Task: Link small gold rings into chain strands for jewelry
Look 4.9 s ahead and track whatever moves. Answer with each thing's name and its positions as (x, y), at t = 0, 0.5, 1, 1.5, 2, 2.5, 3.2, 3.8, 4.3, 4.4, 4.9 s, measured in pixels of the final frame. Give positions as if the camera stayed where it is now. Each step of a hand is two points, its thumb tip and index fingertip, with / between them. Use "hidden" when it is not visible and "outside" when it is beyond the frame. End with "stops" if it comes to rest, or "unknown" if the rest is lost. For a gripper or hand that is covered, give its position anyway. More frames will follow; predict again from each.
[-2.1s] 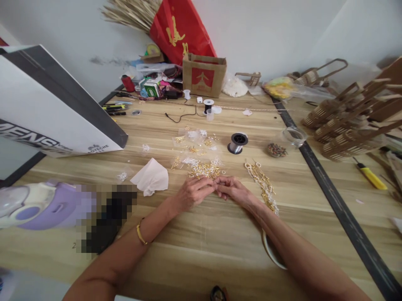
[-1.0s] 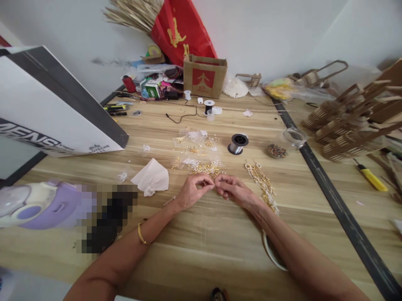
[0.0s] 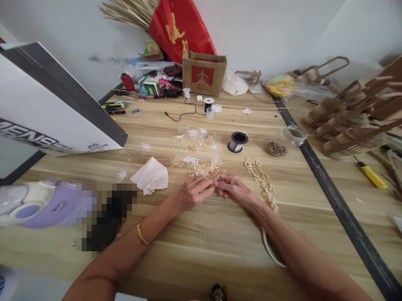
left hand: (211, 189)/(215, 189) (211, 185)/(212, 187) (210, 181)/(210, 182) stops
right hand: (214, 184)/(215, 187) (213, 181)/(213, 186) (213, 184)/(211, 183) (214, 182)/(213, 184) (214, 181)/(213, 183) (213, 181)/(214, 184) (217, 177)/(214, 178) (214, 178)/(215, 179) (213, 180)/(212, 181) stops

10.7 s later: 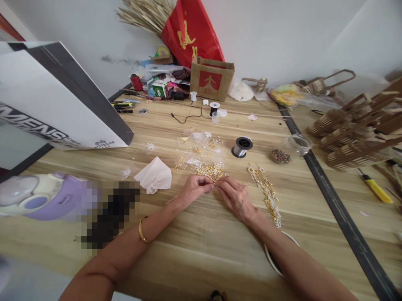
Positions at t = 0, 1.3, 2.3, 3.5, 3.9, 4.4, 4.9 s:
left hand: (216, 187)/(214, 188) (216, 184)/(216, 185) (212, 180)/(212, 179) (215, 185)/(216, 186) stops
right hand: (219, 188)/(214, 187) (219, 193)/(211, 188) (219, 192)/(210, 179) (218, 187)/(215, 187) (219, 186)/(217, 189) (217, 187)/(216, 187) (219, 187)/(219, 191)

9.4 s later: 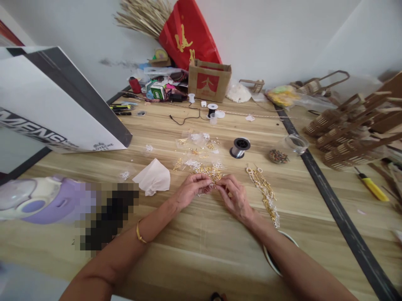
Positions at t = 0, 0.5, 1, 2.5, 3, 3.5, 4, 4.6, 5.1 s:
left hand: (213, 182)/(211, 183) (213, 185)/(210, 185) (215, 188)/(212, 187) (216, 192)/(213, 190) (213, 190)/(214, 192) (211, 191)/(215, 194) (212, 196)/(218, 197) (212, 196)/(218, 197) (213, 186)/(213, 187)

